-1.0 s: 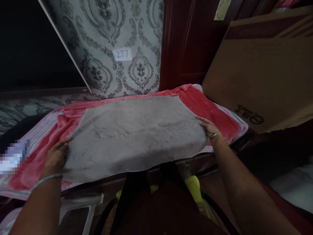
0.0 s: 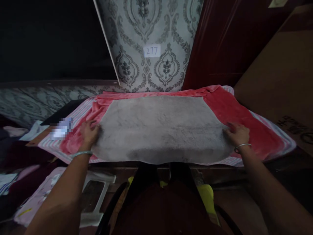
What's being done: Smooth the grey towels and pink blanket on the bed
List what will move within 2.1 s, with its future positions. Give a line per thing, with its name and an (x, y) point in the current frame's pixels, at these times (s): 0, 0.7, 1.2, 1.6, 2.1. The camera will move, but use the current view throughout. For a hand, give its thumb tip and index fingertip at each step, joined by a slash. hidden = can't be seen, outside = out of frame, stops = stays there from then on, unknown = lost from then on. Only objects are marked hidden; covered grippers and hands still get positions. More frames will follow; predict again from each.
grey towel: (160, 127) (154, 127) (155, 126) (153, 124) (160, 126)
left hand: (100, 125)/(98, 122) (123, 128)/(124, 128) stops
right hand: (222, 129)/(222, 124) (206, 129)/(202, 127) (207, 128)/(204, 127) (210, 128)/(205, 127) (212, 130)/(209, 130)

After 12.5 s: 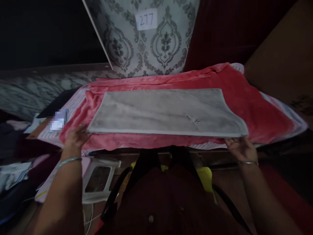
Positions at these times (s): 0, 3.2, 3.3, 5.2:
grey towel: (164, 112) (157, 109) stops

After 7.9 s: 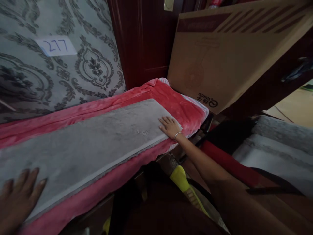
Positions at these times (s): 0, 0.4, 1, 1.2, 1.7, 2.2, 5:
grey towel: (93, 145) (93, 145) (102, 149) (101, 150) (90, 157) (90, 157) (116, 148)
right hand: (158, 126)/(158, 119) (173, 123)/(174, 119) (176, 121)/(179, 124) (177, 124)/(180, 127) (153, 134)/(150, 126) (143, 116)/(142, 109) (151, 125)/(150, 119)

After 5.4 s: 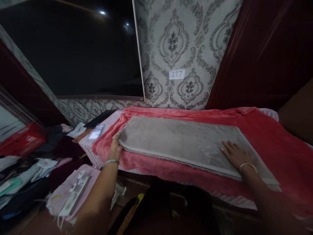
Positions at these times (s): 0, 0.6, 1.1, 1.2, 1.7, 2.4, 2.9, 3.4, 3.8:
grey towel: (186, 142) (199, 143) (197, 143) (198, 143) (197, 143) (196, 142) (199, 143) stops
left hand: (122, 133)/(124, 133) (164, 131)/(166, 129) (169, 136)/(172, 132) (173, 141)/(176, 135) (175, 155)/(181, 144) (173, 152)/(180, 143) (177, 150)/(182, 146) (171, 150)/(170, 140) (171, 151)/(171, 140)
right hand: (222, 148)/(222, 142) (221, 147)/(221, 141) (221, 147)/(221, 141) (221, 147)/(221, 141) (211, 138)/(210, 131) (180, 127)/(177, 122) (181, 129)/(181, 124) (169, 134)/(169, 127) (162, 127)/(159, 122)

